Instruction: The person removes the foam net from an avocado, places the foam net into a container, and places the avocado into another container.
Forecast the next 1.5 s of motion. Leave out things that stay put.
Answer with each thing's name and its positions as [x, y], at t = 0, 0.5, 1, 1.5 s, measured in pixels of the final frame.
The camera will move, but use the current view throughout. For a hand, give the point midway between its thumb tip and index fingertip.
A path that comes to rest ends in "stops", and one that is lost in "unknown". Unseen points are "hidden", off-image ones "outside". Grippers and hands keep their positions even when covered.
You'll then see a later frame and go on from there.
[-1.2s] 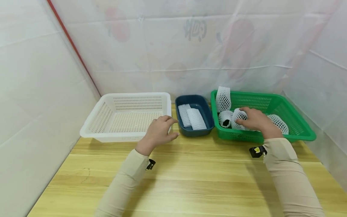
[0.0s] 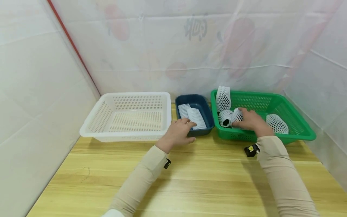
right hand: [240, 116] [241, 117] [240, 112] [241, 107]

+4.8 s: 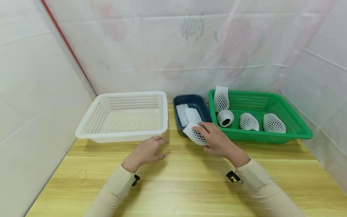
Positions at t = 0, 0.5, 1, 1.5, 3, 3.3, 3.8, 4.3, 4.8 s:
dark green avocado: [198, 136] [194, 142] [190, 144] [191, 144] stops
white foam net: [196, 134] [191, 140] [189, 143] [190, 144] [194, 145] stops
left hand: [168, 151] [162, 151] [159, 151] [164, 149] [179, 142] [181, 142] [183, 144] [185, 144] [187, 144]
right hand: [202, 138] [198, 144] [196, 146] [199, 144] [206, 146] [208, 146] stops

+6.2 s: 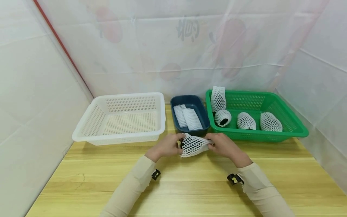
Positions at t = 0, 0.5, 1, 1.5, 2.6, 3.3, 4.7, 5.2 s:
right hand: [210, 145] [211, 146] [211, 146] [211, 146] [200, 147] [202, 147] [200, 147] [198, 148]

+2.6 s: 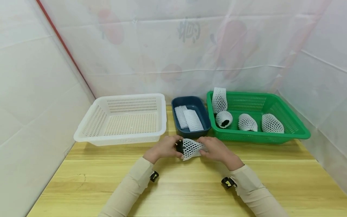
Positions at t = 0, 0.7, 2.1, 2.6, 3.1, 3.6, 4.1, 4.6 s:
dark green avocado: [185, 147] [185, 147] [184, 147] [184, 147] [180, 146] [181, 147] [176, 147] [172, 144]
white foam net: [192, 148] [194, 148] [194, 148] [193, 149] [200, 146] [200, 147] [200, 140] [200, 132]
left hand: [186, 150] [185, 150] [187, 150] [188, 150] [184, 148] [184, 149] [179, 150] [176, 147]
right hand: [201, 148] [203, 148] [201, 148] [199, 150] [206, 146] [206, 146] [206, 138] [204, 127]

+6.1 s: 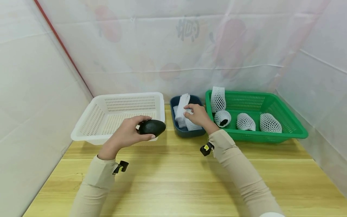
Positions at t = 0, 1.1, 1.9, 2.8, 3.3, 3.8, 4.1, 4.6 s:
dark green avocado: [152, 128] [141, 121] [136, 125] [140, 125] stops
left hand: [154, 129] [143, 121] [138, 123] [158, 126] [166, 127] [173, 130] [177, 132] [182, 134]
right hand: [186, 110] [181, 121] [173, 127] [182, 127] [191, 125] [199, 123] [203, 120] [210, 116]

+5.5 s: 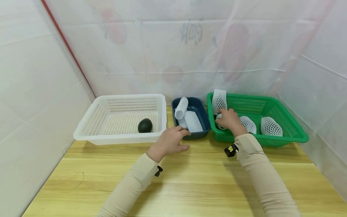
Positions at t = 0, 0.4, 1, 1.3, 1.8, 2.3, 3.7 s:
avocado in white foam net: [220, 121] [220, 121] [221, 121] [221, 121] [223, 119] [223, 118] [219, 114]
left hand: [192, 142] [192, 146] [194, 153] [193, 153] [192, 147] [191, 147] [177, 151]

